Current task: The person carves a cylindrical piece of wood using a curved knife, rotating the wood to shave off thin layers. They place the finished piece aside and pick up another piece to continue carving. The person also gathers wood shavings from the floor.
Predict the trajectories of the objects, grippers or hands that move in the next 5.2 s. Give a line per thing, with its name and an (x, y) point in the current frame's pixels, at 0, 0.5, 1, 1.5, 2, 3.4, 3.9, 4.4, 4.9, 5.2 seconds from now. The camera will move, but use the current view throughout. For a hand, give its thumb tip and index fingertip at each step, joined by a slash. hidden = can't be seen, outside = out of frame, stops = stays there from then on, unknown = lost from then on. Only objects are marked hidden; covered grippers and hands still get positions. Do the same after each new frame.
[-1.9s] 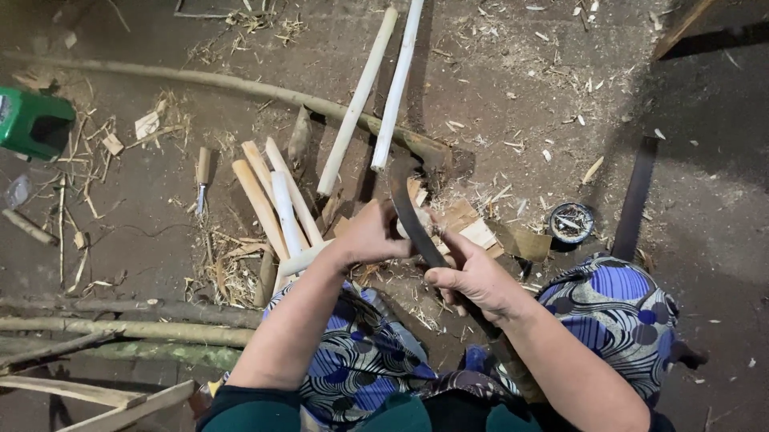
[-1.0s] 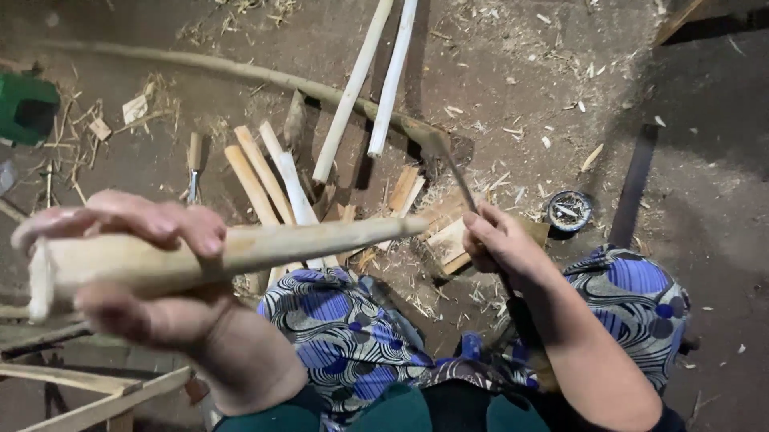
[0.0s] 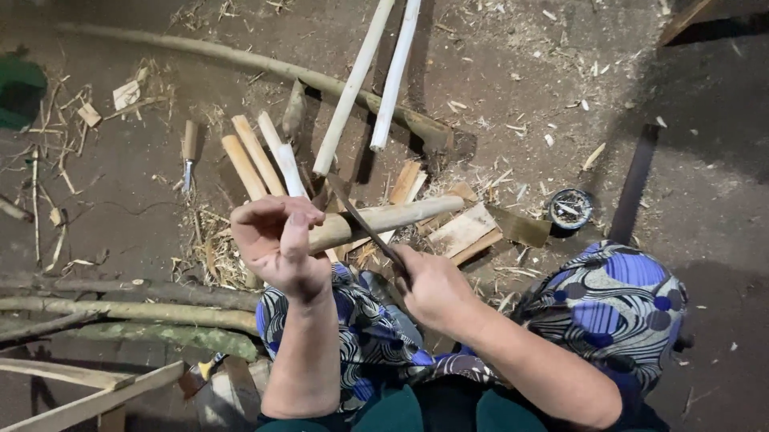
curved knife (billhook): (389, 252) (389, 254) (445, 238) (450, 235) (455, 241) (425, 239) (446, 230) (453, 227) (437, 232) (397, 257)
thick pale peeled wooden stick: (373, 221) (362, 218) (354, 223) (357, 225) (373, 220) (368, 210) (371, 204) (373, 206) (371, 204) (366, 203)
left hand: (297, 212)/(276, 208) (280, 206)/(272, 209) (252, 204)/(247, 196) (246, 208)/(256, 200) (268, 230)/(266, 217) (209, 252)/(263, 201) (280, 191)/(268, 189) (300, 221)/(286, 209) (255, 192)/(252, 189) (233, 186)/(251, 192)
right hand: (394, 284)/(387, 252) (402, 281)/(399, 265) (441, 272)/(444, 254) (452, 262)/(447, 257) (448, 262)/(447, 262) (425, 255)/(423, 265) (446, 250)/(445, 252) (451, 249)/(447, 248) (439, 251)/(438, 247) (413, 281)/(402, 281)

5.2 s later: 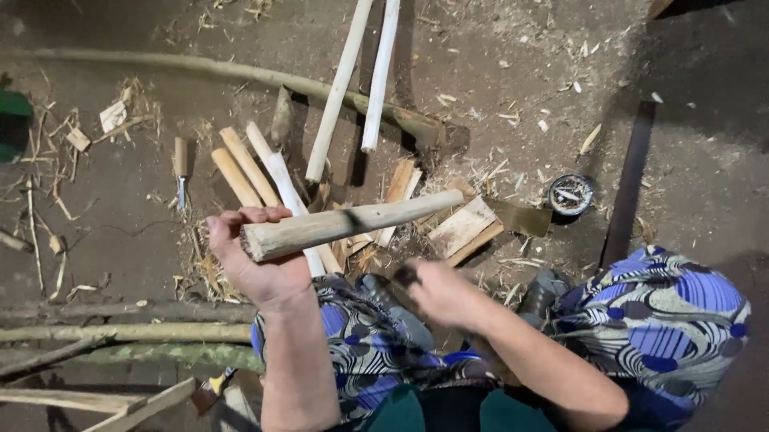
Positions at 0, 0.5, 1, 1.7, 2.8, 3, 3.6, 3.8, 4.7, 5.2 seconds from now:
curved knife (billhook): (394, 266) (404, 251) (402, 251) (411, 251) (418, 241) (436, 236) (401, 252) (415, 245) (414, 243) (436, 237)
thick pale peeled wooden stick: (354, 221) (358, 227) (359, 228) (372, 240) (362, 231) (350, 227) (347, 228) (345, 227) (351, 230) (349, 236)
left hand: (212, 219)/(232, 223) (235, 233)/(243, 227) (217, 226)/(242, 232) (249, 276)/(268, 257) (235, 242)/(258, 252) (227, 226)/(242, 230) (221, 226)/(219, 222) (217, 224)/(219, 226) (211, 242)/(251, 237) (215, 245)/(249, 241)
right hand: (413, 289)/(401, 290) (416, 279)/(408, 277) (413, 282)/(404, 278) (421, 280)/(418, 283) (424, 275)/(420, 264) (437, 267)/(438, 259) (414, 282)/(409, 279) (418, 269)/(413, 267) (412, 265)/(406, 267) (432, 257)/(429, 259)

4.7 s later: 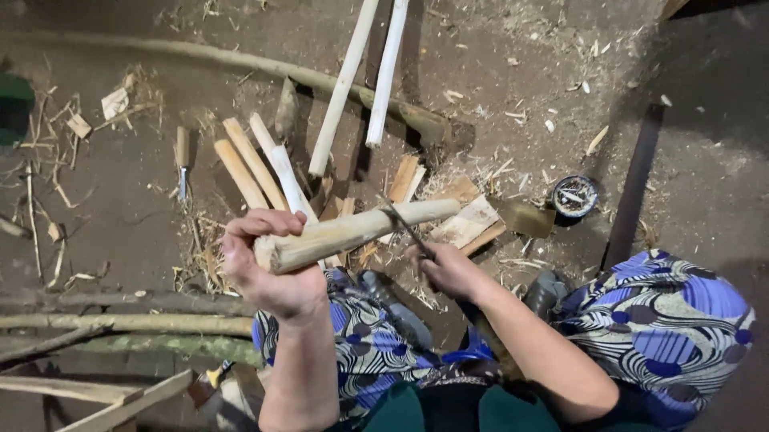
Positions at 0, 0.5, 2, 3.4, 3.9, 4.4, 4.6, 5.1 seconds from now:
curved knife (billhook): (418, 242) (439, 236) (448, 228) (433, 232) (442, 230) (447, 228) (458, 225) (415, 239)
thick pale peeled wooden stick: (361, 228) (358, 234) (361, 225) (347, 228) (345, 227) (340, 229) (337, 226) (352, 221)
left hand: (219, 237)/(259, 233) (222, 240)/(256, 237) (300, 211)/(267, 226) (265, 205)/(243, 219) (257, 204)/(238, 219) (263, 209)/(241, 222) (260, 207)/(237, 219) (297, 214)/(249, 203)
right hand: (416, 265)/(408, 266) (434, 257)/(431, 258) (444, 248)/(446, 246) (435, 253)/(432, 258) (439, 253)/(440, 249) (432, 231)/(437, 204) (448, 230)/(445, 204) (405, 262)/(418, 214)

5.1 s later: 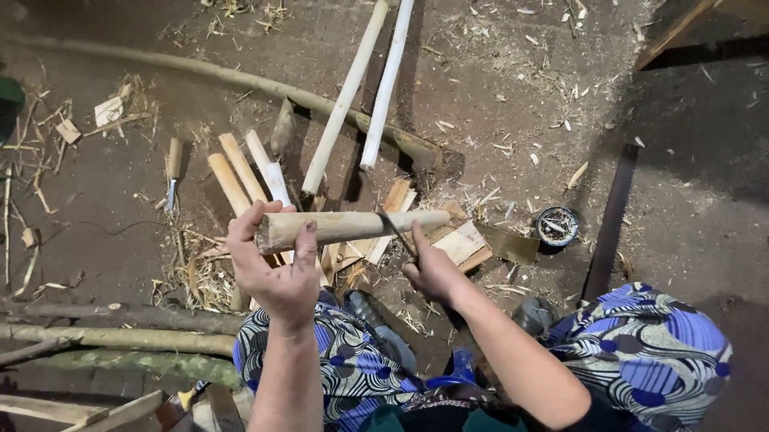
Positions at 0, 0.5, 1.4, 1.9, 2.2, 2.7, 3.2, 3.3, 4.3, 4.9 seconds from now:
curved knife (billhook): (410, 250) (426, 243) (432, 234) (491, 222) (526, 226) (406, 244) (427, 239) (415, 246) (558, 205) (609, 199)
thick pale peeled wooden stick: (358, 226) (353, 226) (352, 217) (350, 172) (416, 102) (362, 223) (358, 231) (361, 230) (354, 222) (285, 248)
left hand: (304, 216)/(257, 203) (302, 219)/(247, 208) (374, 218)/(349, 199) (418, 210)/(408, 195) (367, 186)/(358, 168) (363, 240)/(342, 226) (354, 253)/(338, 240) (355, 253)/(338, 238) (334, 254)/(315, 235) (282, 277)/(289, 288)
right hand: (400, 271)/(413, 225) (417, 269)/(426, 225) (423, 238)/(424, 217) (475, 235)/(481, 195) (534, 233)/(528, 207) (411, 274)/(415, 275) (428, 265)/(433, 257) (422, 271)/(428, 262) (542, 215)/(546, 209) (604, 208)/(599, 178)

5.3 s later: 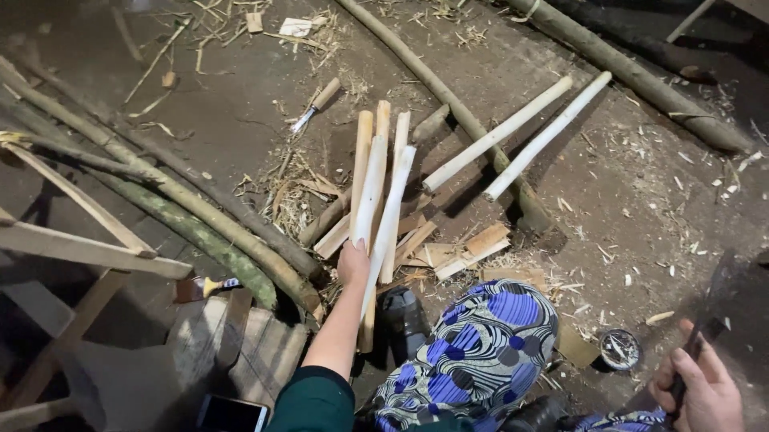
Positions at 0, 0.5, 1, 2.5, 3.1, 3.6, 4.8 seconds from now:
curved knife (billhook): (699, 336) (711, 328) hidden (745, 389) (741, 369) (736, 375) outside
thick pale peeled wooden stick: (365, 216) (366, 202) (368, 194) (377, 194) stops
slim white peeled wooden stick: (386, 230) (386, 230) (386, 230) (402, 201) (400, 196) (411, 220) (411, 220)
flat brown wood scrap: hidden hidden hidden hidden (428, 232) (466, 212) (558, 304)
left hand: (360, 240)/(356, 250) (370, 238)/(349, 233) (369, 242)/(350, 227) (428, 198)/(425, 196) (433, 201)/(429, 195) (518, 230)/(522, 214) (545, 314)/(572, 284)
right hand: (680, 354)/(684, 325) (694, 346)/(699, 314) (695, 342)/(685, 354) (720, 411)/(734, 372) (714, 402)/(723, 358) (707, 406)/(717, 363) outside

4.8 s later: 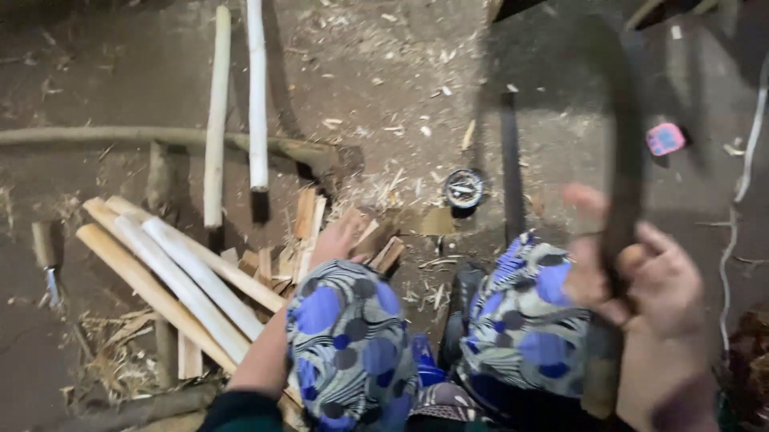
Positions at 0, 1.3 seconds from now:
curved knife (billhook): (622, 216) (576, 287)
left hand: (368, 254)/(358, 215) (357, 240)/(345, 241)
right hand: (633, 255)/(572, 197) (526, 266)/(531, 246)

